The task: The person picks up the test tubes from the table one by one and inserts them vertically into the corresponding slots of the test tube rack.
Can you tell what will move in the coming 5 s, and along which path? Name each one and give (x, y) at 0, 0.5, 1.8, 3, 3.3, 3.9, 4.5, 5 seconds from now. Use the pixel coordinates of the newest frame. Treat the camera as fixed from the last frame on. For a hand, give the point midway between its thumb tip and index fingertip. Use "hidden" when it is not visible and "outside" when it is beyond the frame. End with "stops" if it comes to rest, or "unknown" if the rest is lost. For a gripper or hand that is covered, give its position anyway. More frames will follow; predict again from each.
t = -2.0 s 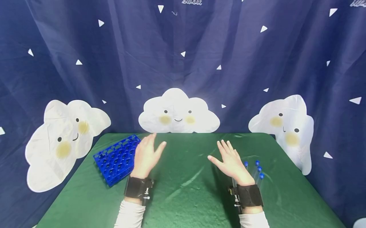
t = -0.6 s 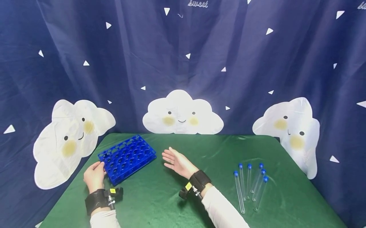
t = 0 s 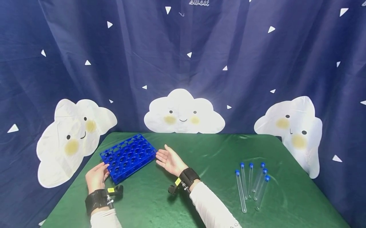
blue test tube rack: (129, 158) (129, 158) (171, 151) (199, 172) stops
left hand: (104, 165) (105, 165) (147, 152) (175, 167) (174, 168) (173, 171) (174, 183) (174, 184)
right hand: (161, 149) (162, 149) (204, 150) (232, 184) (231, 184) (237, 168) (238, 175) (234, 176)

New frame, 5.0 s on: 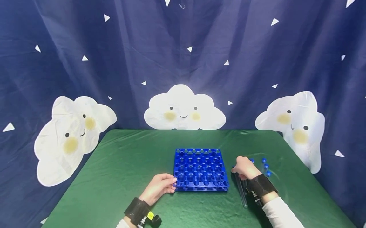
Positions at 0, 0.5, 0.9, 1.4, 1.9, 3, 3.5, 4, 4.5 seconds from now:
clear test tube with blue cap: (241, 187) (243, 181) (243, 162) (219, 142) (188, 142) (177, 157) stops
right hand: (236, 172) (240, 167) (245, 147) (222, 130) (190, 133) (175, 147) (175, 148) (184, 146) (216, 144)

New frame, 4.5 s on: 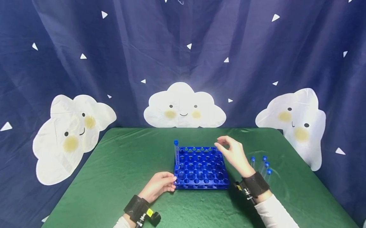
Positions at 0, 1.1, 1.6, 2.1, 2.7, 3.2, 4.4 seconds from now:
clear test tube with blue cap: (245, 174) (245, 174) (244, 173) (243, 173) (243, 165) (244, 154) (192, 148)
right hand: (216, 143) (244, 162) (244, 166) (244, 168) (241, 159) (244, 147) (192, 143)

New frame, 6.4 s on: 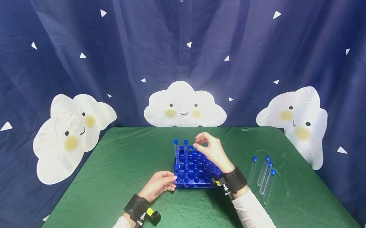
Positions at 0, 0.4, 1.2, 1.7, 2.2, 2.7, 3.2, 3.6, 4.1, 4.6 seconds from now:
clear test tube with blue cap: (252, 174) (252, 174) (252, 174) (252, 174) (250, 172) (249, 162) (243, 151) (231, 145) (212, 145) (198, 150)
right hand: (196, 142) (226, 132) (256, 154) (257, 159) (254, 160) (251, 148) (248, 133) (236, 127) (217, 130) (202, 137)

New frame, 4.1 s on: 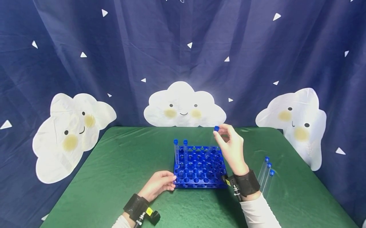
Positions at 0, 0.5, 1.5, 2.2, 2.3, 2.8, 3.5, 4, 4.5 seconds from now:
clear test tube with blue cap: (212, 145) (198, 150) (195, 155) stops
right hand: (217, 130) (201, 137) (196, 144) (224, 132) (231, 130) (258, 138) (266, 152) (267, 157) (268, 158)

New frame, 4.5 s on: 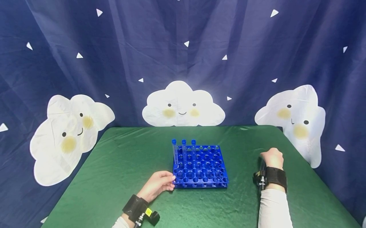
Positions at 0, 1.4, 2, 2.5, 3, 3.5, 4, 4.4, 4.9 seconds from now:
clear test tube with blue cap: (261, 168) (263, 151) (252, 143) (229, 141) (210, 146) (205, 149) (204, 153) stops
right hand: (268, 156) (269, 138) (259, 126) (233, 127) (214, 134) (207, 138) (205, 143) (205, 144) (210, 141)

